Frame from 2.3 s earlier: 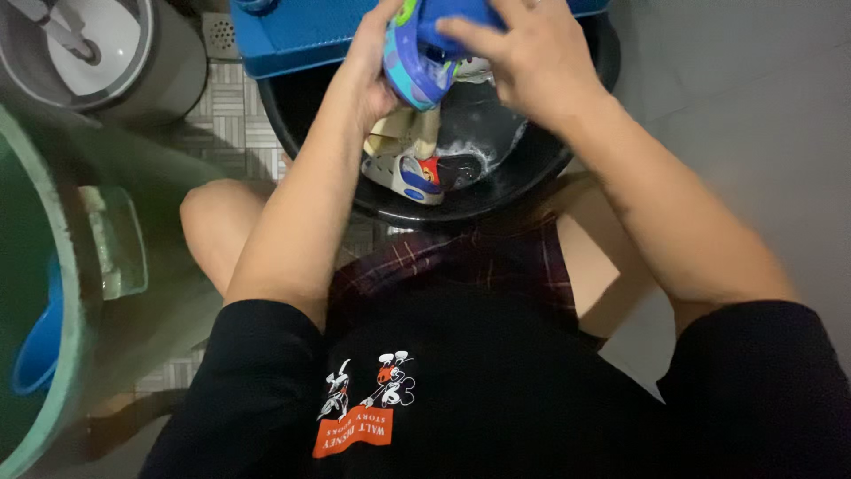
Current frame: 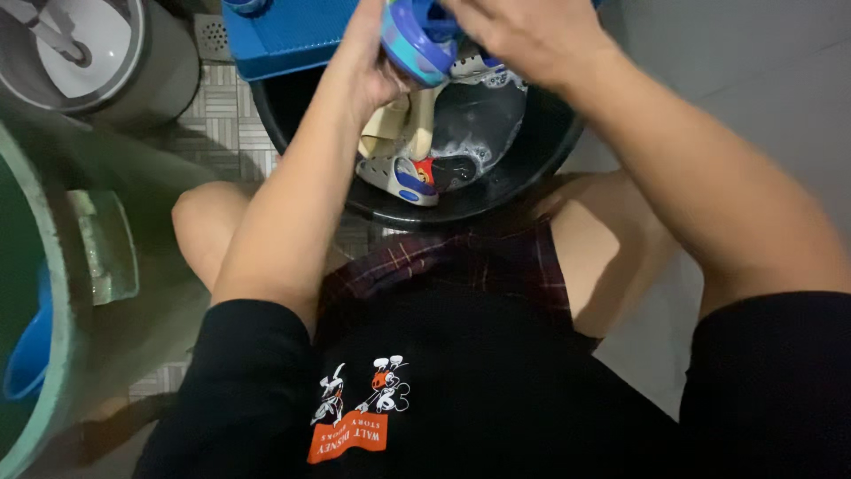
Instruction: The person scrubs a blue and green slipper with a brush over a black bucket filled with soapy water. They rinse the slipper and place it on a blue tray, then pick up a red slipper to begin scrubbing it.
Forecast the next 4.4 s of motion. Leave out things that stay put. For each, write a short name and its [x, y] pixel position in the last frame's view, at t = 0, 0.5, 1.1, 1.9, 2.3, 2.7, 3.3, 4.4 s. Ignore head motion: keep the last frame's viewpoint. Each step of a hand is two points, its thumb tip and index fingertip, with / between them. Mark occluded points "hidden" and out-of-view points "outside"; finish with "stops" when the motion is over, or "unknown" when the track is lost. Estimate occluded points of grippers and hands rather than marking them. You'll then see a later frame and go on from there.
blue clog slipper with green strap: [418, 40] [427, 42] [428, 58] [422, 46] [398, 34] [390, 35] [381, 26] [397, 37]
blue scrub brush: hidden [474, 26] [452, 24] [460, 28] [546, 32] [444, 70] [440, 75] [457, 67]
left hand: outside/[428, 15] outside [405, 8]/[443, 40] outside outside/[414, 3] outside outside outside

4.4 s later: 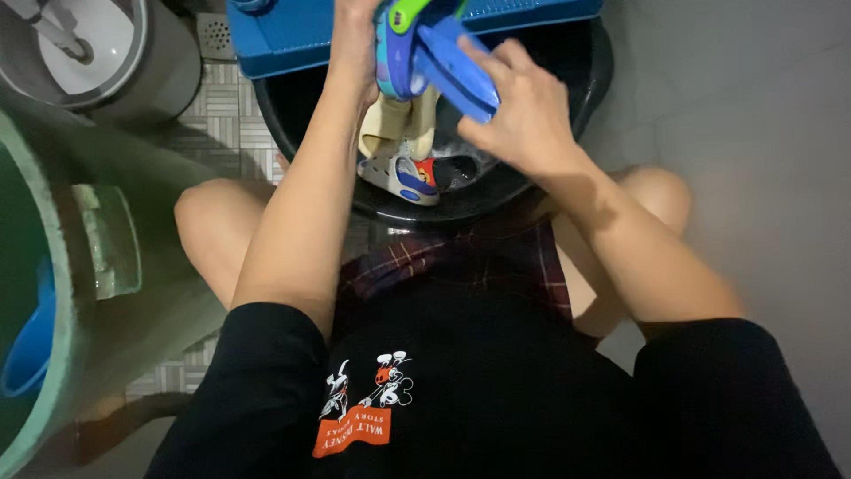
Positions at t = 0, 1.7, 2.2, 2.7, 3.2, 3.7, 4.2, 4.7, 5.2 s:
blue clog slipper with green strap: [399, 40] [424, 52] [430, 70] [439, 44] [422, 50] [420, 57] [404, 42] [412, 47] [424, 29]
blue scrub brush: [459, 69] [483, 24] [508, 23] [535, 22] [564, 20] [482, 32] [465, 98] [484, 95] [430, 100]
left hand: outside [398, 8]/[437, 27] [404, 24]/[458, 47] [401, 12]/[457, 35] outside/[451, 8] outside/[429, 5] outside [363, 4]/outside [381, 20]/outside
right hand: [469, 116]/[465, 45] [540, 43]/[539, 15] unknown

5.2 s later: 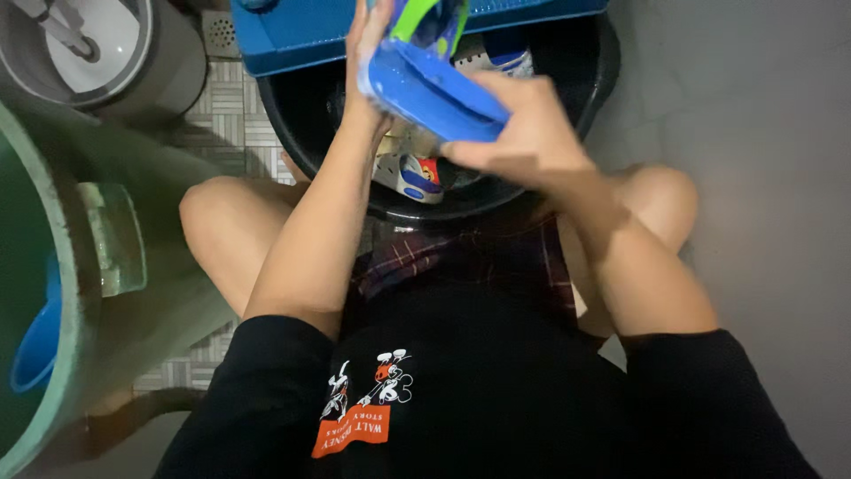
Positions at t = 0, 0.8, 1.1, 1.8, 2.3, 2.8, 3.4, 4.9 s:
blue clog slipper with green strap: [428, 24] [424, 47] [409, 29] [402, 34] [491, 26] [428, 36] [422, 22] [413, 0]
blue scrub brush: [433, 96] [507, 17] [448, 102] [510, 52] [439, 78] [538, 30] outside outside
left hand: [385, 15]/outside [393, 4]/outside outside [362, 6]/[417, 2] [412, 30]/[434, 29] [401, 43]/[428, 40] [389, 65]/[415, 62] [389, 39]/[413, 35]
right hand: [452, 131]/[458, 53] [488, 48]/outside [462, 142]/[458, 72] [499, 93]/[524, 22] [459, 122]/[460, 51] [525, 60]/outside outside [523, 26]/outside

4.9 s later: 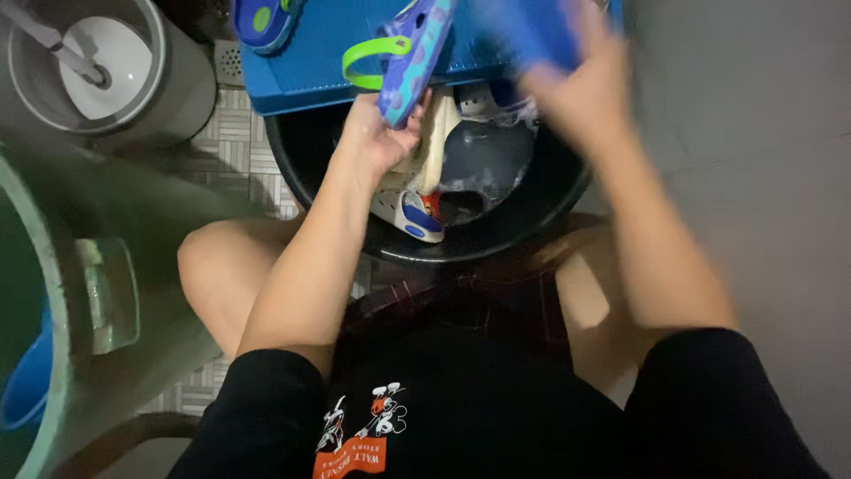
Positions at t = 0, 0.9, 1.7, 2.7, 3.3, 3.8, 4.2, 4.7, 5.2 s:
blue clog slipper with green strap: [418, 51] [434, 55] [462, 100] [470, 93] [437, 95] [419, 98] [433, 106] [432, 107] [443, 122]
blue scrub brush: [535, 32] [452, 119] [545, 65] [565, 57] [516, 93] [489, 83] [491, 66] [489, 65] [468, 66]
left hand: [393, 85]/[416, 83] [402, 98]/[424, 98] [415, 128]/[420, 109] [451, 144]/[440, 59] [442, 92]/[415, 35] [434, 96]/[405, 35] [446, 106]/[426, 47] [437, 102]/[418, 49] [445, 110]/[422, 45]
right hand: [525, 87]/[552, 18] [473, 145]/[485, 76] [506, 82]/[532, 40] [529, 45]/[581, 1] [473, 140]/[519, 72] [462, 121]/[500, 57] [468, 86]/[506, 39] [457, 79]/[485, 35] [450, 71]/[477, 34]

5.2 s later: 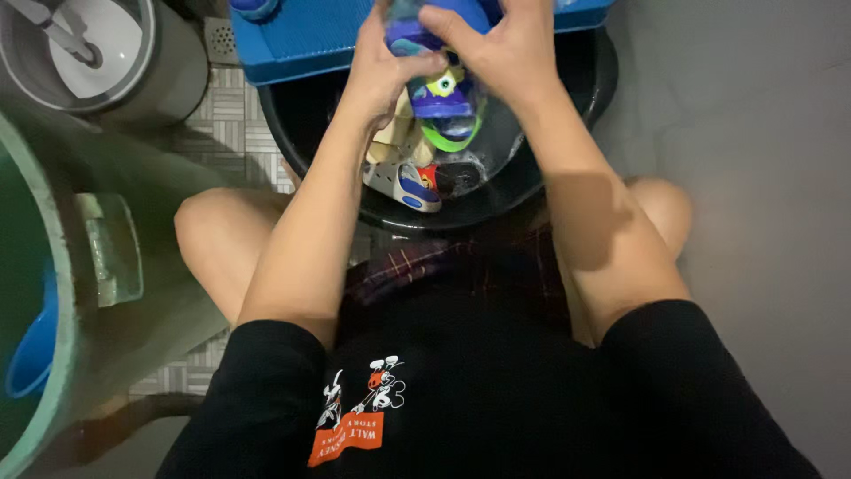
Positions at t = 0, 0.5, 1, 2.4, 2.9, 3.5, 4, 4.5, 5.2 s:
blue clog slipper with green strap: [439, 77] [413, 47] [428, 60] [433, 33] [428, 30] [416, 45] [430, 35] [418, 55] [434, 46]
blue scrub brush: [463, 16] [477, 50] [441, 18] [513, 31] [507, 26] [448, 17] [501, 47] [420, 19] [484, 14]
left hand: [441, 65]/outside [430, 38]/outside [438, 72]/[416, 23] [448, 51]/[423, 11] [434, 56]/[412, 8] [431, 64]/[414, 21] [456, 48]/[429, 3] [434, 77]/[422, 30] [438, 76]/[427, 12]
right hand: [445, 22]/outside [457, 80]/[487, 18] [474, 37]/outside [512, 22]/outside [493, 42]/outside [486, 30]/[498, 11] [506, 64]/[511, 6] [467, 38]/[476, 4] [493, 34]/[501, 11]

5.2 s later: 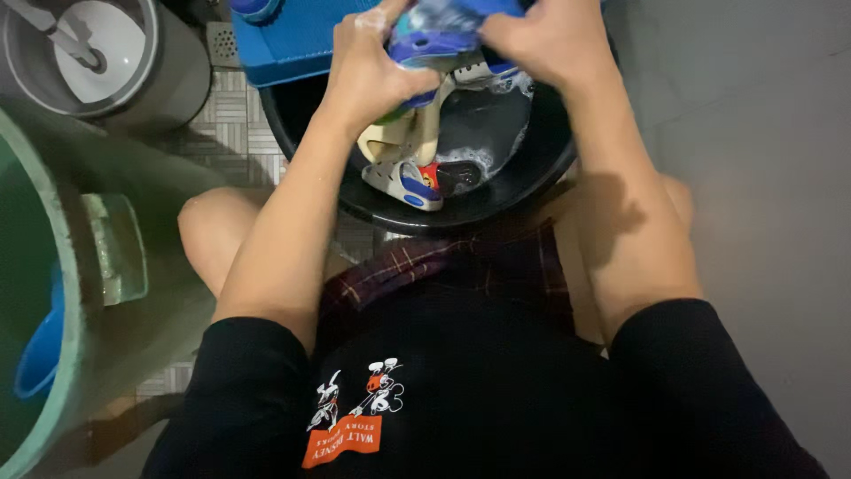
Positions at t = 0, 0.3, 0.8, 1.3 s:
blue clog slipper with green strap: [431, 45] [429, 48] [443, 62] [441, 69]
blue scrub brush: [481, 11] [493, 15] [483, 75] [492, 26]
left hand: [436, 75]/[423, 11] [439, 75]/[425, 20] [426, 17]/outside [412, 32]/[405, 10]
right hand: [490, 31]/[498, 8] [482, 33]/outside [485, 47]/[486, 9] [468, 5]/outside

